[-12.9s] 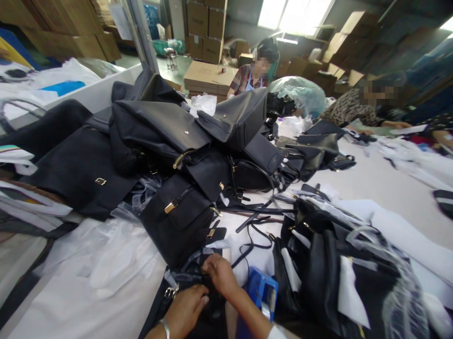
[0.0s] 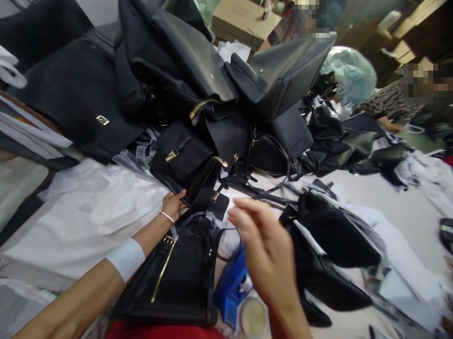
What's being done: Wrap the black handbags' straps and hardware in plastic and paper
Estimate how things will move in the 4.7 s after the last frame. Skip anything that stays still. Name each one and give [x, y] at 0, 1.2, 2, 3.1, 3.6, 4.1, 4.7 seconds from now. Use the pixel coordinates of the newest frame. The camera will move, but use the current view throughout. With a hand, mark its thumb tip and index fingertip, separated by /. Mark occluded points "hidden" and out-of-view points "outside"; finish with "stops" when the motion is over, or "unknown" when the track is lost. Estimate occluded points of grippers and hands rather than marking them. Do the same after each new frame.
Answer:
black handbag with gold zipper and straps: [180, 268] [171, 312] [170, 314] [174, 299] [169, 281] stops
black flap handbag with gold buckle: [183, 162] hidden [179, 176] stops

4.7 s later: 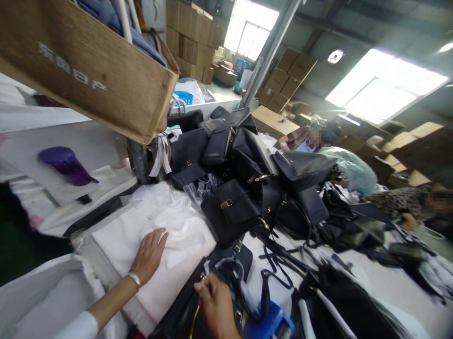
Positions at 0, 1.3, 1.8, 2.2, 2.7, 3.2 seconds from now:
clear plastic sleeve: [170, 249] [185, 265] [192, 268] [199, 272] [196, 266] [221, 276]
left hand: [158, 248]/[167, 240] [188, 260]/[180, 265] [192, 260]/[188, 268] [198, 276]/[198, 276] [171, 252]/[184, 247] [231, 287]/[232, 282]

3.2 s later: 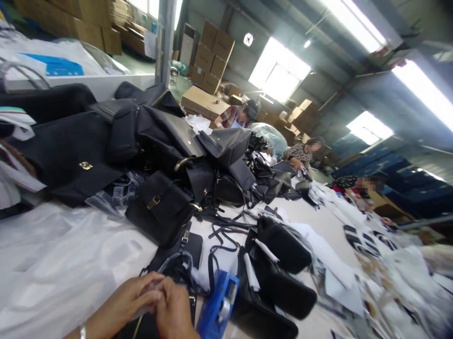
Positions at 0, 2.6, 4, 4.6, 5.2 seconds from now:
black handbag with gold zipper and straps: [168, 287] [169, 298] [162, 322] [163, 324] [165, 325]
clear plastic sleeve: [154, 286] hidden [143, 300] [157, 302] [153, 304]
right hand: [159, 297]/[152, 300] [178, 278]/[183, 280] [188, 311]/[182, 318] [162, 311]/[162, 299] [167, 294]/[166, 298]

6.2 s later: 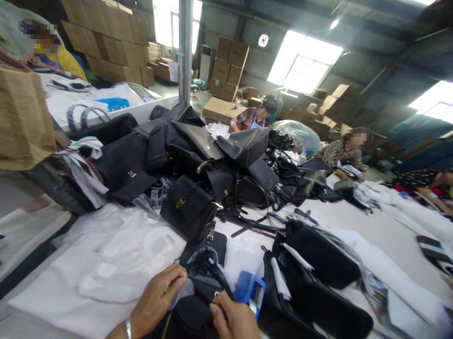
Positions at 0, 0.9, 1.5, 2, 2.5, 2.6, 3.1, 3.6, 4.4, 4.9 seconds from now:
black handbag with gold zipper and straps: [193, 303] [195, 308] [198, 299] [202, 287] [206, 284] [206, 285] [210, 284] [214, 298] [219, 302] [215, 302]
clear plastic sleeve: [183, 290] [182, 291] [187, 288] [194, 290] [199, 296] [197, 296] [206, 296] [212, 302] [205, 299] [208, 293]
left hand: [187, 276]/[185, 287] [187, 281]/[188, 290] [191, 278]/[188, 289] [197, 281]/[196, 292] [192, 297]/[182, 301] [193, 295]/[180, 303] [209, 294]/[206, 295] [215, 292]/[210, 304] [211, 288]/[204, 298] [212, 282]/[206, 292]
right hand: [214, 304]/[213, 311] [214, 311]/[212, 321] [217, 302]/[215, 308] [202, 295]/[201, 298] [218, 291]/[218, 303] [216, 293]/[215, 304] [218, 288]/[217, 301] [226, 297]/[222, 303] [244, 296]/[236, 308] [236, 309]/[233, 333]

